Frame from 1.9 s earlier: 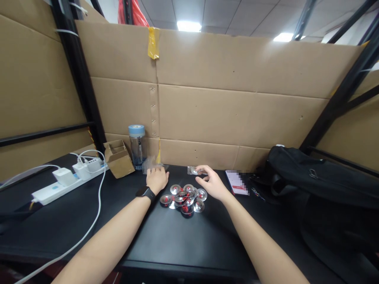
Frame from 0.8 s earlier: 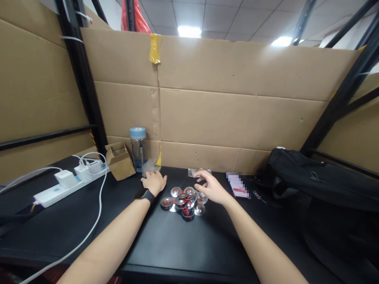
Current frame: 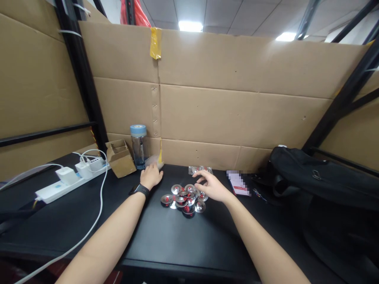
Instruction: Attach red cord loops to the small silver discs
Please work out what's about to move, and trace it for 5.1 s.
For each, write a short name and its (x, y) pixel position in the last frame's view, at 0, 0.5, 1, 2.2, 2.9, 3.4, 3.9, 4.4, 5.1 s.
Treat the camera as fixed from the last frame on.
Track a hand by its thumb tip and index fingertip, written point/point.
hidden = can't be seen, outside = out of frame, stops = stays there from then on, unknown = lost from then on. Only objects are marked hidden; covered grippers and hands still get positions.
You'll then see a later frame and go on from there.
bunch of clear plastic bags: (153, 163) (154, 162) (154, 162) (154, 163) (156, 164) (157, 164) (158, 164) (157, 164) (160, 168)
small clear disc bag: (205, 170) (205, 170) (205, 171) (212, 175) stops
left hand: (162, 171)/(156, 164) (162, 172)/(159, 168) (167, 171)/(163, 167) (167, 173)/(163, 166) (152, 162)/(155, 161) (154, 168)/(154, 164) (156, 169)/(156, 161) (157, 170)/(155, 164) (159, 172)/(160, 162)
right hand: (196, 186)/(194, 179) (210, 180)/(206, 173) (209, 178)/(205, 170) (213, 178)/(213, 177) (212, 179)/(212, 177) stops

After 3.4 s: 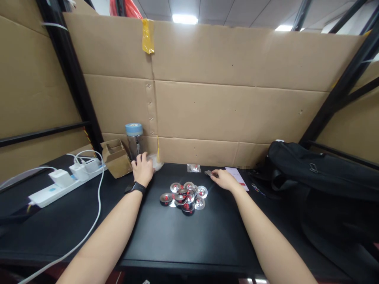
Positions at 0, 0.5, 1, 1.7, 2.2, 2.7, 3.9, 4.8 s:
bunch of clear plastic bags: (155, 163) (156, 163) (155, 163) (158, 166) (159, 166) (161, 166) (165, 171) (160, 172)
left hand: (152, 167)/(152, 163) (154, 168)/(154, 159) (155, 169)/(153, 163) (157, 171)/(158, 161) (156, 166)/(158, 161) (154, 168)/(160, 161) (162, 173)/(164, 165) (155, 174)/(159, 170)
right hand: (212, 177)/(211, 174) (212, 177)/(211, 174) (212, 177)/(211, 174) (212, 177)/(211, 174) (212, 178)/(211, 175) (210, 175)/(209, 170) (169, 172)/(166, 170) (165, 177)/(163, 174)

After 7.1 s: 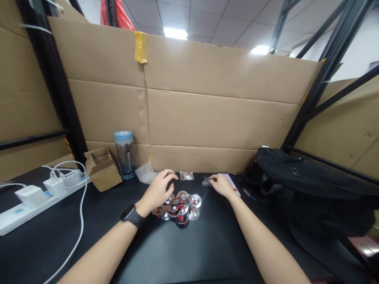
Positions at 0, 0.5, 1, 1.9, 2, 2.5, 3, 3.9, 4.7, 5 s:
small clear disc bag: (207, 181) (192, 180) (187, 184) (187, 187) (187, 187) (185, 184) (187, 175) (147, 169) hidden hidden
left hand: (172, 184)/(178, 180) (183, 186)/(185, 181) (181, 192)/(182, 183) (184, 189)/(183, 190) (185, 190)/(186, 194) (184, 187)/(181, 167) (181, 190)/(189, 188) (160, 178)/(157, 176) (156, 178)/(153, 181) (156, 179)/(154, 180)
right hand: (212, 181)/(208, 180) (200, 175)/(197, 174) (195, 182)/(193, 181) (195, 180)/(200, 175) (195, 180)/(199, 177) (190, 190)/(187, 179) (191, 188)/(190, 172) (193, 188)/(191, 176) (194, 189)/(191, 184) (193, 190)/(190, 186)

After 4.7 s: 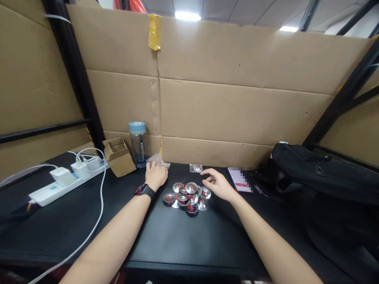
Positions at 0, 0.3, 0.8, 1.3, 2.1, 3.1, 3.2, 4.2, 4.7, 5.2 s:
small clear disc bag: (196, 168) (196, 168) (196, 168) (196, 169) (215, 169) (195, 170) (197, 169) (194, 169) (197, 171) (197, 167)
small silver disc: hidden hidden hidden hidden (215, 174) (194, 181) (194, 181) (193, 181) (196, 182) (209, 174)
left hand: (167, 169)/(165, 171) (167, 170)/(165, 171) (171, 170)/(170, 164) (175, 169)/(177, 165) (186, 178)/(189, 176) (193, 173)/(185, 167) (192, 173)/(183, 168) (191, 174)/(192, 163) (188, 170)/(190, 161) (193, 179)/(197, 178)
right hand: (204, 181)/(201, 176) (204, 183)/(201, 179) (204, 176)/(199, 169) (200, 169)/(196, 168) (222, 162)/(221, 162) (199, 177)/(203, 159) (199, 177)/(204, 158) (202, 177)/(200, 168) (201, 178)/(200, 160) (202, 177)/(200, 160)

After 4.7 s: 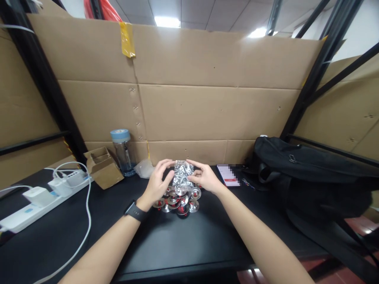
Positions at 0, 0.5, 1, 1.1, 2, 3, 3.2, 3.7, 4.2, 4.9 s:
small clear disc bag: (183, 173) (183, 168) (147, 163) (148, 160) hidden hidden hidden hidden hidden hidden
small silver disc: (184, 183) (195, 174) (196, 181) (194, 181) (196, 179) (187, 175) (182, 176) (182, 174) (186, 175) (202, 170)
left hand: (174, 173)/(176, 163) (180, 181)/(184, 179) (158, 169)/(162, 166) (154, 168)/(158, 167) (169, 177)/(173, 174) (177, 178)/(180, 177) (178, 174)/(179, 170) (179, 177)/(182, 174) (176, 177)/(180, 177) (173, 177)/(175, 179)
right hand: (188, 179)/(187, 161) (188, 177)/(186, 161) (190, 174)/(188, 161) (189, 174)/(188, 162) (198, 181)/(193, 177) (192, 174)/(192, 175) (185, 174)/(186, 175) (180, 178)/(184, 178) (180, 182)/(185, 173) (202, 174)/(202, 168)

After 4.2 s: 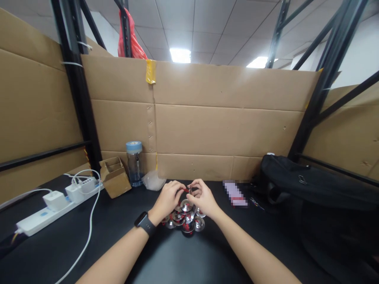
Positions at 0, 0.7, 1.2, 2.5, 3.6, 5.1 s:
small silver disc: (192, 190) (208, 186) (205, 189) (205, 189) (205, 189) hidden
small silver disc: hidden (205, 202) (206, 200) (197, 183) (211, 186) hidden
small silver disc: hidden hidden hidden hidden (184, 205) (188, 192)
left hand: (183, 191)/(186, 191) (179, 191)/(181, 193) (182, 197)/(185, 198) (170, 185)/(170, 185) (189, 209)/(190, 206) (183, 187)/(182, 190)
right hand: (186, 196)/(192, 187) (208, 190)/(208, 184) (210, 206)/(204, 203) (201, 182)/(199, 179) (210, 185)/(209, 186) (187, 203)/(187, 186)

